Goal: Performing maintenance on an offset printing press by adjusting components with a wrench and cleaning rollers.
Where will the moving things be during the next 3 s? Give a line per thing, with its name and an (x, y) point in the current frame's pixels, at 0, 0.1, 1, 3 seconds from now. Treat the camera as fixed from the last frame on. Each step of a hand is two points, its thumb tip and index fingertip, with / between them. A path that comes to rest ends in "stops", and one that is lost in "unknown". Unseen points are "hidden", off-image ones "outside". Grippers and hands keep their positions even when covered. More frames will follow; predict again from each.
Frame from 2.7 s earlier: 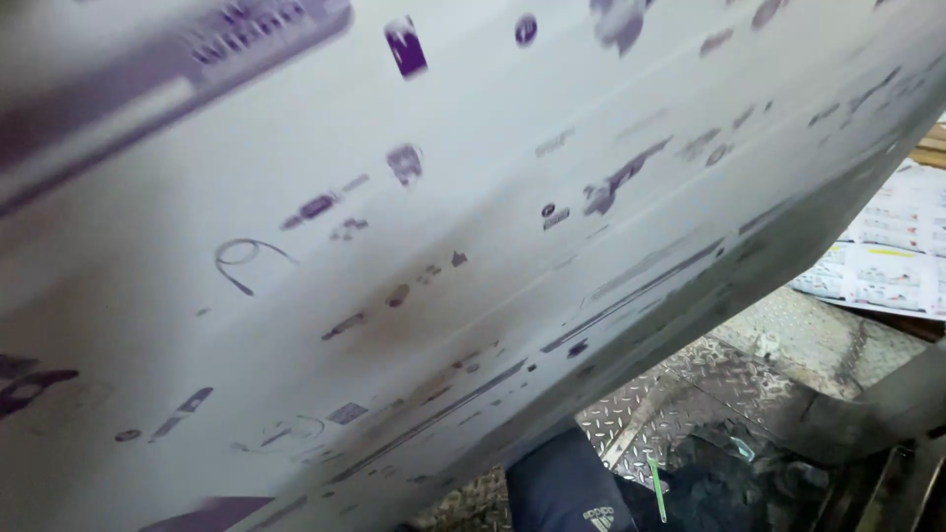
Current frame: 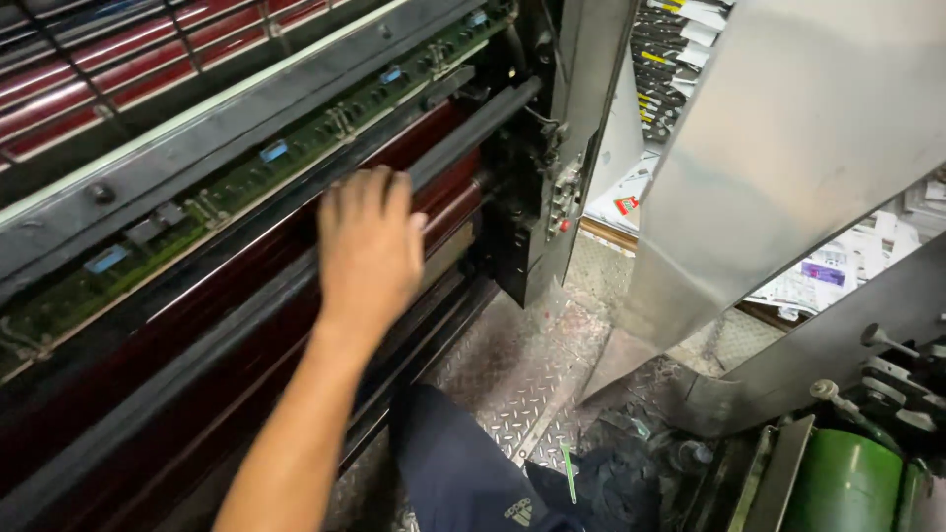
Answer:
large metal printing plate: hidden hidden (649, 162) (657, 261)
left hand: (428, 221)/(409, 184) (411, 217)/(387, 177) (332, 313)/(300, 283) (347, 217)/(330, 232)

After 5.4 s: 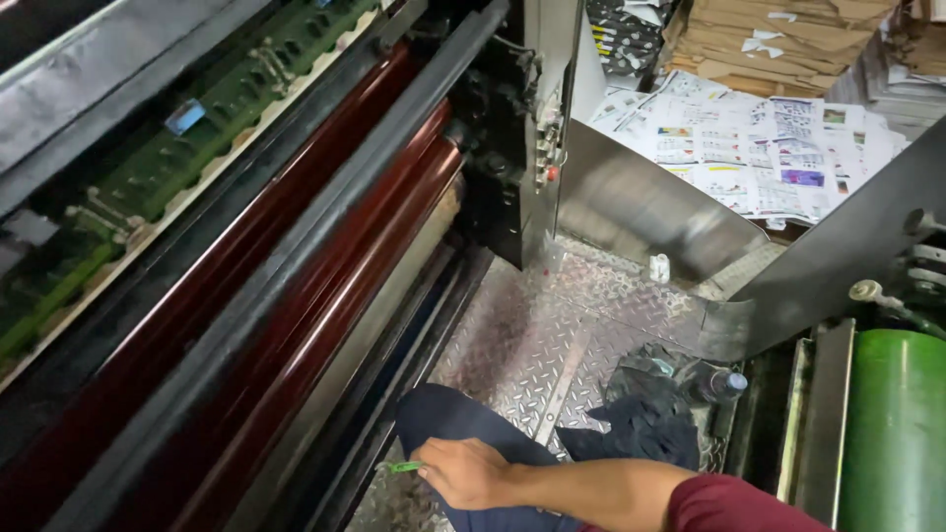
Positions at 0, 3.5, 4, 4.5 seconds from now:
small green wrench: (405, 467) (412, 481) (407, 483) (429, 482)
right hand: (423, 473)/(420, 466) (432, 486)/(435, 473) (429, 488)/(428, 474) (448, 485)/(451, 478)

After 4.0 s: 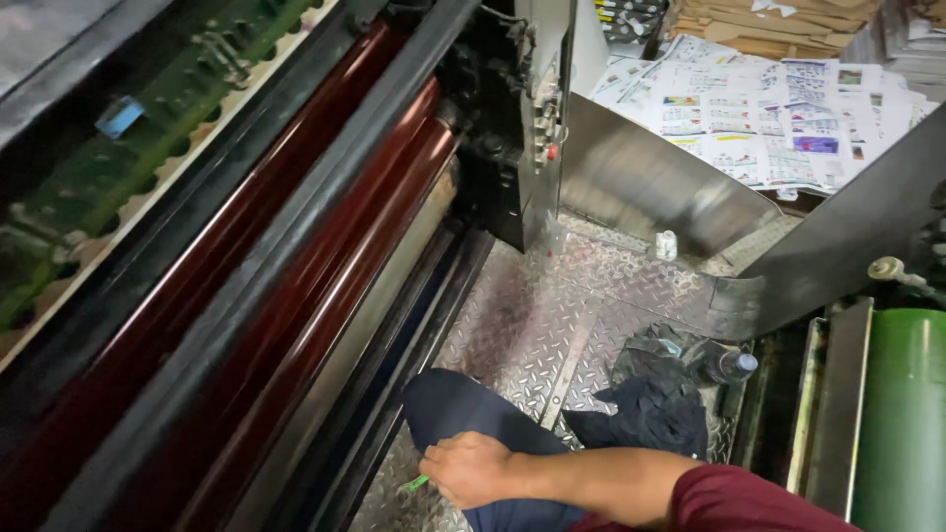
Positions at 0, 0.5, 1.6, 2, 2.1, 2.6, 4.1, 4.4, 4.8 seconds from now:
small green wrench: (417, 483) (441, 481) (423, 485) (421, 487) (421, 487) (422, 476) hidden hidden hidden
right hand: (440, 488)/(439, 474) (459, 485)/(462, 477) (434, 485)/(436, 469) (433, 486)/(435, 472) (433, 487)/(435, 473) (431, 476)/(428, 462) (355, 448)/(346, 444) (352, 449)/(343, 455) (364, 445)/(353, 450)

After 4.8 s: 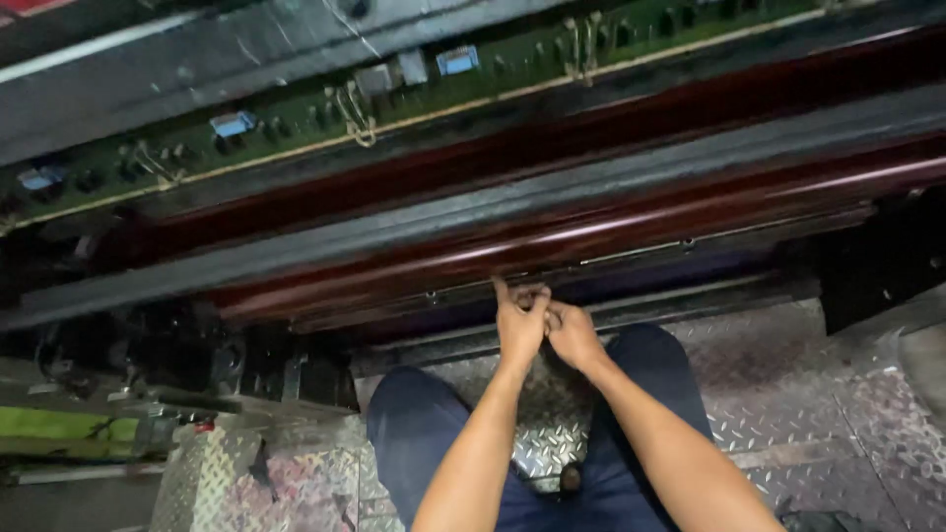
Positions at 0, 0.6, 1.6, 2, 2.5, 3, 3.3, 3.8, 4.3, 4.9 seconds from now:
small green wrench: hidden (564, 375) (552, 380) (559, 375) (518, 288) (508, 284) (517, 281) (512, 283) (523, 296) (408, 314)
left hand: (545, 291)/(498, 269) (510, 275)/(489, 268) (505, 266)/(492, 263) (515, 268)/(489, 265) (467, 283)/(479, 283) (463, 287)/(466, 284) (470, 283)/(471, 276) (474, 290)/(478, 279) (486, 306)/(486, 283) (342, 292)/(292, 290)
right hand: (544, 313)/(532, 307) (573, 386)/(563, 383) (565, 392)/(560, 389) (569, 388)/(565, 388) (514, 306)/(514, 288) (498, 303)/(494, 274) (498, 301)/(494, 276) (498, 304)/(493, 290) (503, 311)/(502, 278) (418, 319)/(418, 327)

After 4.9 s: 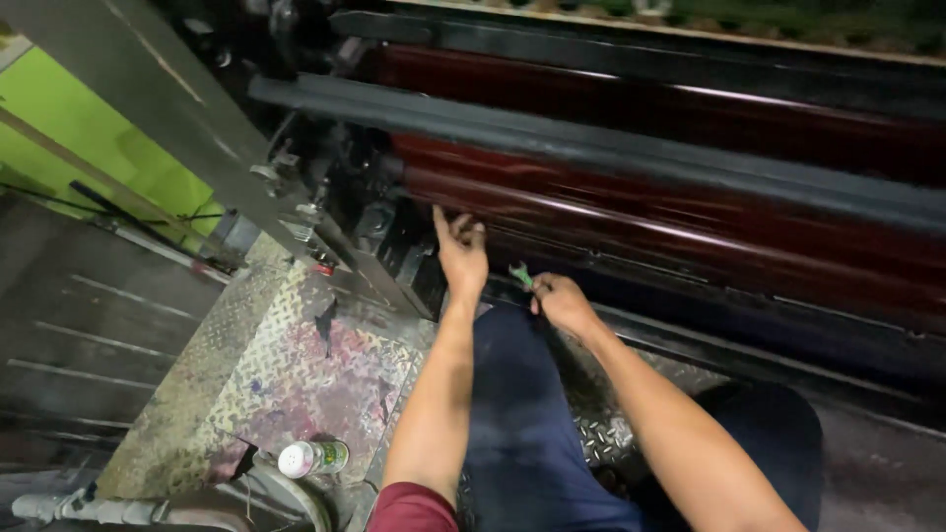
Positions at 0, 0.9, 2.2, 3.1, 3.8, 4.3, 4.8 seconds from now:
small green wrench: (525, 278) (506, 260) (515, 269) (740, 390) (800, 366) (816, 337) hidden
left hand: (480, 228)/(435, 205) (482, 228)/(428, 207) (479, 233)/(425, 211) (475, 212)/(425, 199) (530, 260)/(510, 250) (813, 321)/(801, 299) (872, 394)/(904, 373)
right hand: (534, 287)/(527, 294) (513, 267)/(503, 269) (521, 276)/(514, 279) (735, 405)/(728, 398) (802, 386)/(787, 375) (817, 354)/(805, 342) (807, 351)/(795, 341)

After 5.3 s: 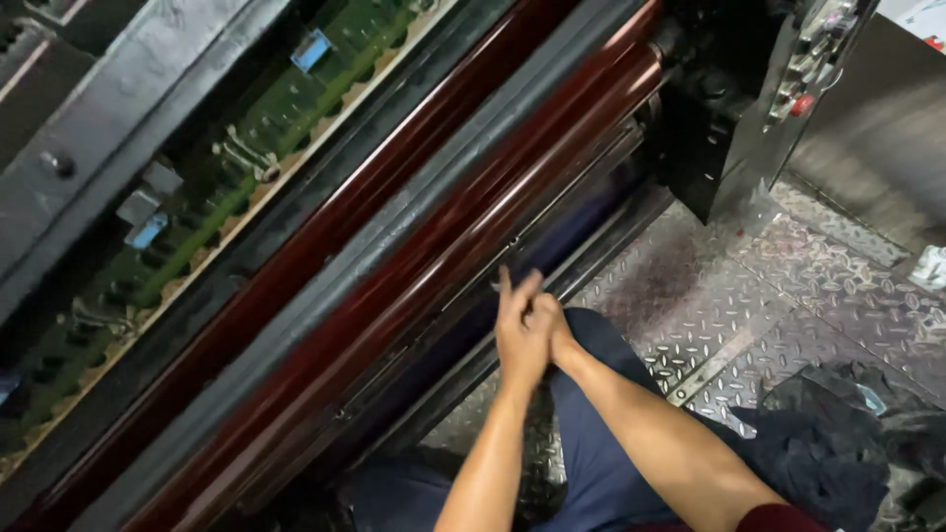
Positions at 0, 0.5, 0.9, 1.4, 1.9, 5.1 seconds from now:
small green wrench: hidden hidden hidden (507, 275) (509, 280) (578, 196)
left hand: (548, 305)/(535, 280) (544, 303)/(532, 271) (542, 288)/(512, 270) (534, 304)/(519, 279) (517, 314)/(517, 297) unknown
right hand: (529, 292)/(518, 302) (520, 285)/(509, 285) (518, 298)/(521, 301) (523, 297)/(521, 293) (521, 291)/(518, 290) (598, 210)/(602, 160)

